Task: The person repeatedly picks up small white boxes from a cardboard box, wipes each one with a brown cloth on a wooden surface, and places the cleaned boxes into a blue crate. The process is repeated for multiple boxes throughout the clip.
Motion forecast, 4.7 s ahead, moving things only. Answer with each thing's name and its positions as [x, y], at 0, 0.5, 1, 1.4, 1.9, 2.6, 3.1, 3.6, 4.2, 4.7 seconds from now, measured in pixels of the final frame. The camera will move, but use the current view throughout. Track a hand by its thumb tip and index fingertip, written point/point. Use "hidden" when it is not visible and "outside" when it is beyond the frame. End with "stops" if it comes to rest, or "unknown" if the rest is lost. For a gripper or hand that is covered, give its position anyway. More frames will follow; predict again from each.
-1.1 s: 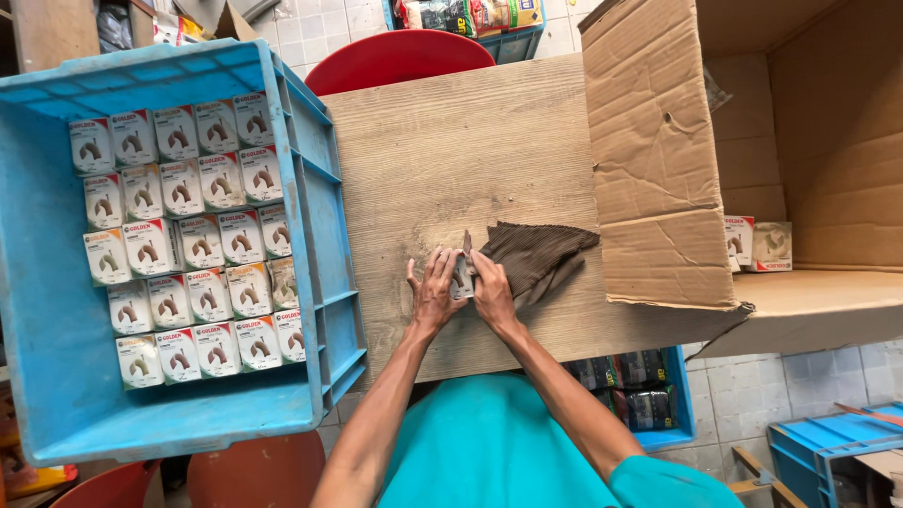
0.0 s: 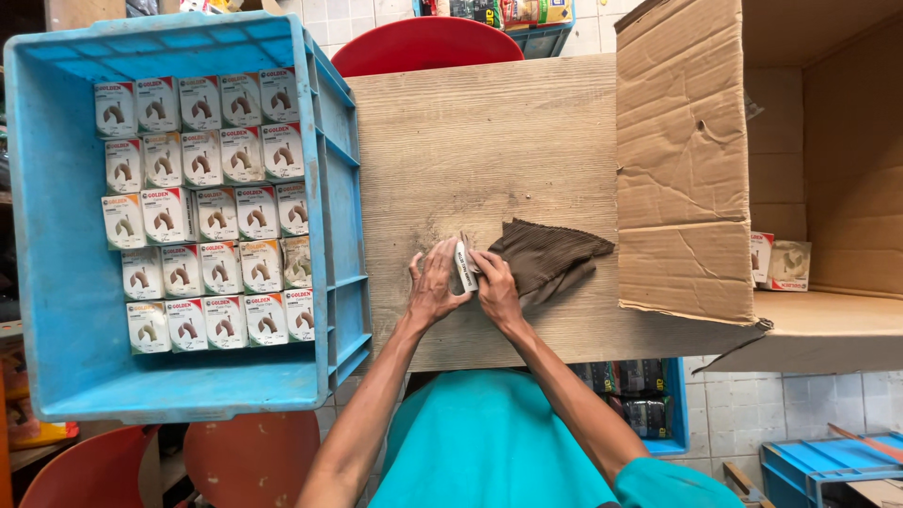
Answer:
small white printed box: [464, 267] [456, 267] [449, 265] [453, 266] [449, 265] [456, 264] [470, 263] [465, 263] [467, 266] [487, 266]
small scraper blade: [468, 250] [486, 266] [449, 255] [455, 253] [447, 251] [479, 252] [488, 260] [474, 268] hidden hidden
left hand: [468, 296]/[456, 240] [452, 302]/[438, 246] [447, 304]/[427, 249] [446, 298]/[433, 246] [445, 296]/[432, 246] [447, 295]/[432, 243] [467, 293]/[465, 235] [473, 286]/[460, 238] [466, 294]/[464, 239] [473, 300]/[469, 235]
right hand: [482, 273]/[469, 252] [494, 280]/[484, 258] [461, 285]/[453, 268] [470, 278]/[458, 261] [451, 262]/[438, 248] [487, 269]/[480, 259] [503, 284]/[500, 266] [485, 292]/[476, 271] [488, 290]/[496, 266] [501, 263]/[502, 227]

